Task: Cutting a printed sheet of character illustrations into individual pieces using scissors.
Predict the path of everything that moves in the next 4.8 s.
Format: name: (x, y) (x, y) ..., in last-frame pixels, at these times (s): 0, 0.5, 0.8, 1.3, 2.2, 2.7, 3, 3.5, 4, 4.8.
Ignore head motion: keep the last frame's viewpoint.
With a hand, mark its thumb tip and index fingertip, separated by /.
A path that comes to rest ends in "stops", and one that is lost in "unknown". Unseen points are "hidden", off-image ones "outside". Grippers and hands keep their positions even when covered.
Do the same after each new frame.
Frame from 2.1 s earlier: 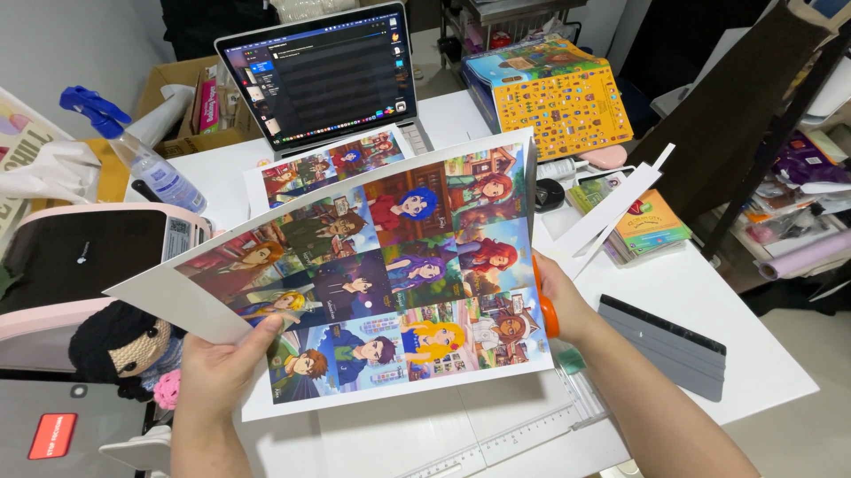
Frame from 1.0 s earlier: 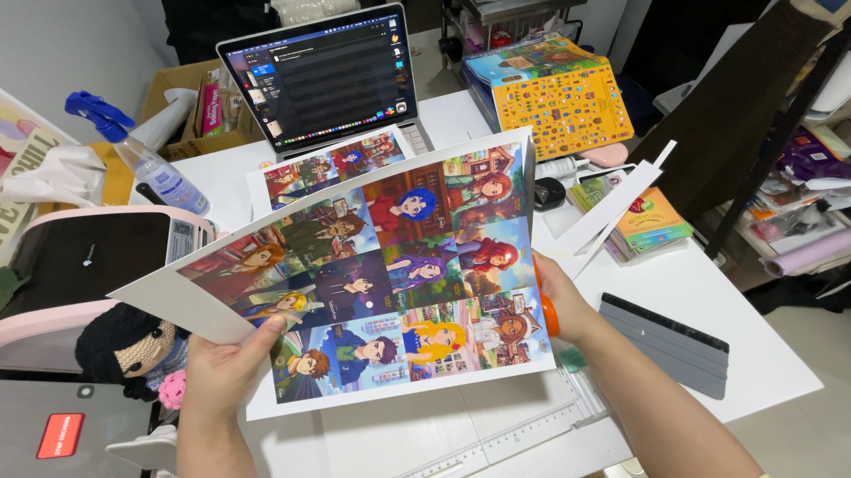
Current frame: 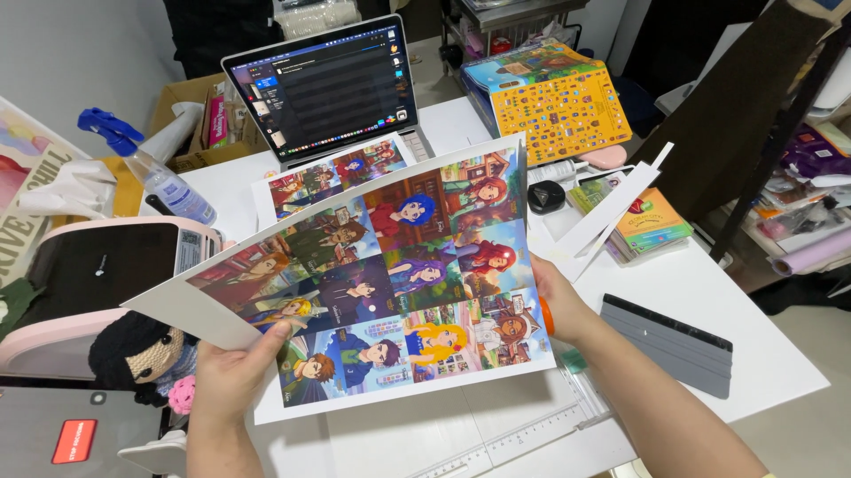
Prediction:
printed sheet of character illustrations: (383, 281) (383, 281) (382, 281) (390, 289) (413, 387) (392, 293) (371, 213) (244, 243) (227, 252) (236, 260)
orange-handled scissors: (545, 307) (546, 307) (546, 309) (547, 308) (561, 242) (563, 234) (552, 247) (472, 300) (423, 344) (418, 346)
left hand: (283, 327)/(272, 301) (285, 328)/(269, 296) (285, 330)/(278, 306) (290, 329)/(280, 296) (323, 387)/(319, 333) (260, 309)/(276, 287) (461, 395)/(460, 358) (371, 319)/(399, 328) (354, 327)/(367, 309) (362, 328)/(369, 315)
right hand: (493, 317)/(476, 259) (491, 317)/(476, 260) (491, 316)/(477, 264) (490, 315)/(477, 262) (540, 296)/(530, 272) (529, 292)/(531, 257) (493, 283)/(510, 257) (449, 345)/(448, 326) (417, 397)/(414, 379) (414, 404)/(412, 379)

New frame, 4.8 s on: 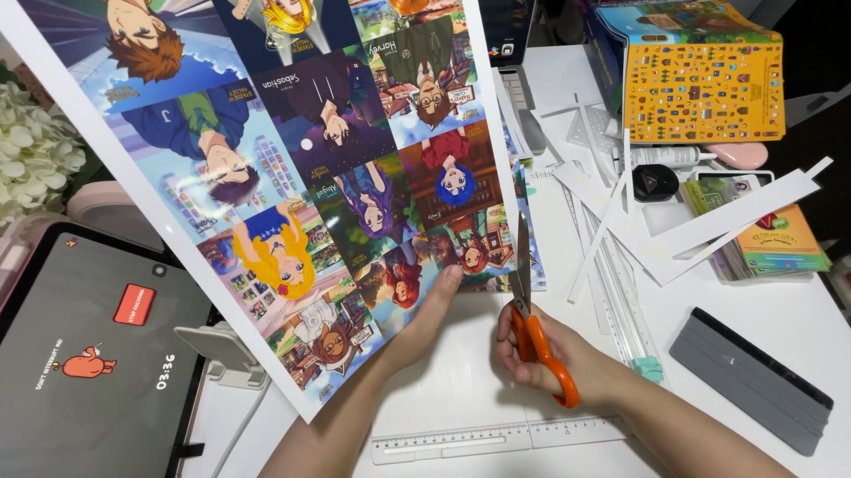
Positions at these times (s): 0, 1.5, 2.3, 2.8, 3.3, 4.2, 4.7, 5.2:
printed sheet of character illustrations: (332, 166) (332, 170) (344, 185) (342, 186) (337, 186) (344, 182) (351, 184) (354, 195)
orange-handled scissors: (524, 312) (522, 308) (527, 313) (529, 313) (525, 311) (533, 292) stops
left hand: (453, 274)/(451, 261) (459, 273)/(457, 258) (464, 280)/(462, 272) (463, 280)/(462, 274) (459, 280)/(458, 274) (472, 277)/(472, 254) (473, 282)/(489, 273) (475, 286)/(494, 280)
right hand: (515, 375)/(503, 344) (501, 363)/(512, 341) (502, 363)/(514, 345) (503, 363)/(518, 346) (504, 360)/(517, 346) (501, 340)/(524, 325) stops

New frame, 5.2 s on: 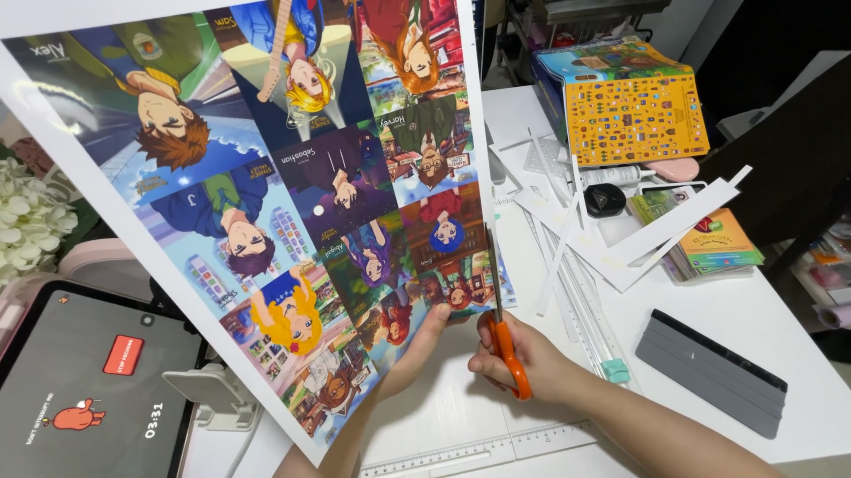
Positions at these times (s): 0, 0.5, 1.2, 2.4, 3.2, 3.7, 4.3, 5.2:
printed sheet of character illustrations: (326, 219) (324, 222) (347, 202) (368, 199) (400, 214) (368, 201) (398, 182) (399, 190)
orange-handled scissors: (500, 316) (497, 319) (509, 318) (523, 332) (523, 333) (521, 334) (529, 313) (534, 306)
left hand: (446, 308)/(462, 300) (446, 307)/(452, 293) (462, 314)/(437, 268) (463, 322)/(476, 314) (480, 442)/(466, 375) (471, 320)/(480, 304) (222, 333)/(301, 208) (345, 261)/(340, 253)
right hand: (470, 361)/(490, 348) (467, 361)/(488, 349) (474, 355)/(484, 336) (484, 349)/(488, 337) (481, 346)/(480, 329) (479, 350)/(477, 329) (494, 328)/(501, 313) (528, 345)/(510, 335)

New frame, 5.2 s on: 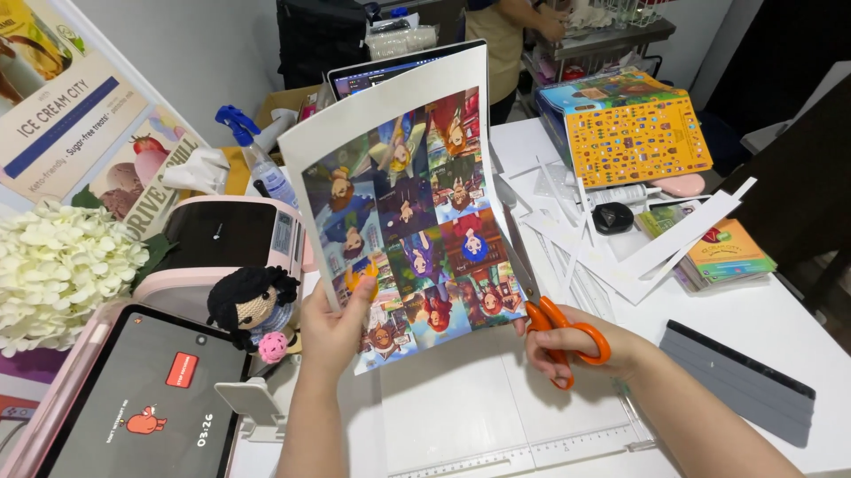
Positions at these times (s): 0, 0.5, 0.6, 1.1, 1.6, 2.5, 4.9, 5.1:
printed sheet of character illustrations: (406, 223) (416, 223) (414, 229) (393, 224) (384, 223) (407, 229) (433, 244) (432, 244)
orange-handled scissors: (536, 305) (536, 305) (535, 307) (542, 313) (540, 306) (551, 308) (568, 351) (565, 353)
left hand: (368, 281)/(367, 278) (364, 284)/(362, 285) (364, 287)/(361, 287) (354, 282)/(343, 266) (352, 275)/(340, 262) (371, 282)/(364, 267) (392, 303)/(394, 282) (392, 303)/(394, 303)
right hand: (533, 339)/(521, 337) (536, 337)/(520, 343) (535, 340)/(521, 346) (539, 367)/(539, 359) (535, 356)/(528, 348) (528, 341)/(526, 334) (509, 351)/(506, 304) (509, 349)/(505, 303)

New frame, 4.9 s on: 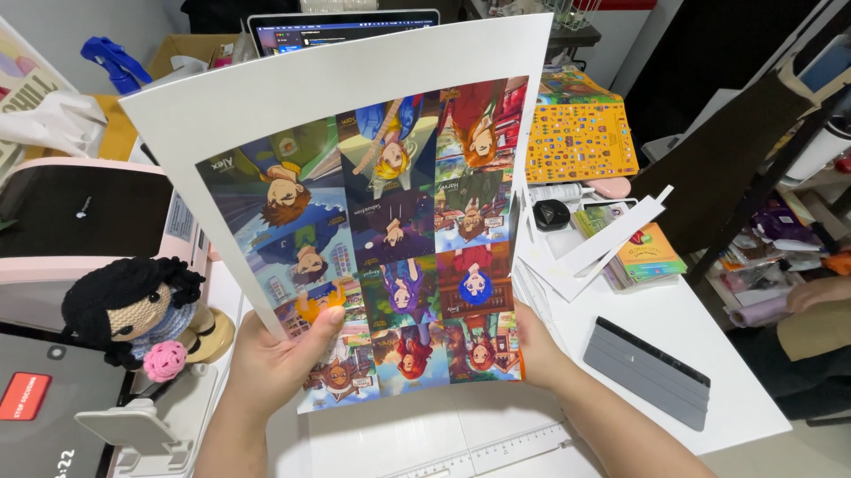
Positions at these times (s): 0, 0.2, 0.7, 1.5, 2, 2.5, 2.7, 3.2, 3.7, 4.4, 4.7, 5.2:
printed sheet of character illustrations: (386, 239) (384, 238) (381, 242) (409, 255) (411, 254) (408, 255) (409, 254) (418, 262) (428, 269) (428, 268) (427, 267) (440, 286)
orange-handled scissors: (521, 356) (519, 357) (523, 354) (531, 349) (531, 349) (531, 351) (531, 352) (535, 345) (540, 343) (541, 342) (540, 342) (554, 331)
left hand: (334, 309)/(336, 282) (333, 309)/(336, 308) (330, 307)/(337, 301) (356, 318)/(339, 351) (357, 316)/(351, 340) (358, 316)/(354, 339) (360, 316)/(359, 334) (366, 320)/(349, 350) (372, 325)/(349, 352) (372, 324)/(354, 351) (374, 324)/(359, 350) (383, 330)/(362, 357)
right hand: (462, 356)/(458, 303) (461, 354)/(457, 302) (459, 350)/(453, 300) (477, 341)/(469, 289) (477, 343)/(470, 292) (477, 339)/(469, 296) (478, 340)/(471, 296) (484, 334)/(482, 289) (491, 335)/(485, 283) (491, 335)/(484, 289) (490, 330)/(485, 288) (511, 317)/(502, 268)

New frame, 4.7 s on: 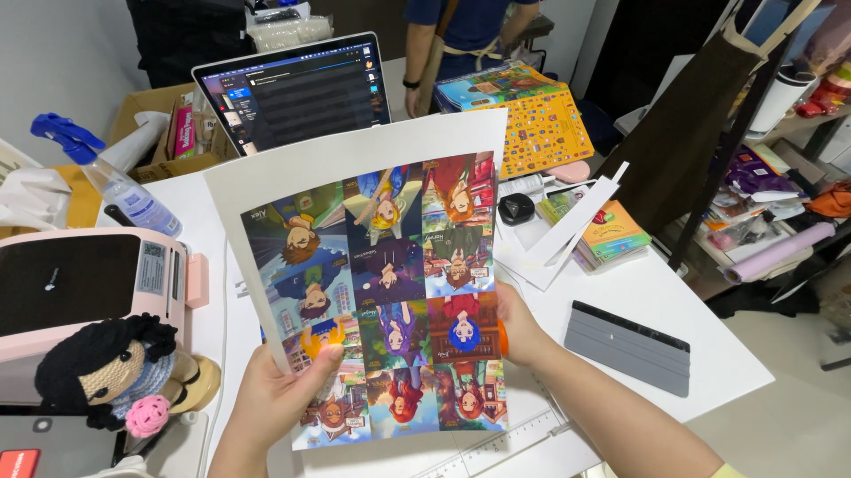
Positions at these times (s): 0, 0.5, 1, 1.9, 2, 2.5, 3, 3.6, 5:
printed sheet of character illustrations: (382, 284) (398, 300) (399, 300) (287, 274) (321, 306) (373, 391) (336, 245) (256, 307) (120, 330)
orange-handled scissors: (503, 337) (513, 325) (511, 326) (541, 279) (569, 220) (477, 239) (516, 231) (471, 259) (410, 369)
left hand: (336, 347)/(325, 375) (347, 351)/(330, 381) (347, 351)/(327, 383) (257, 347)/(239, 318) (273, 367)/(254, 330) (299, 422)/(303, 353) (372, 394)/(380, 387) (356, 333)/(398, 348) (278, 334)/(296, 310)
right hand: (452, 335)/(445, 294) (468, 319)/(458, 272) (462, 321)/(454, 277) (518, 333)/(510, 301) (520, 270)/(528, 246) (469, 287)/(473, 261) (471, 253)/(481, 234) (435, 292)/(447, 276) (413, 424)/(409, 406)

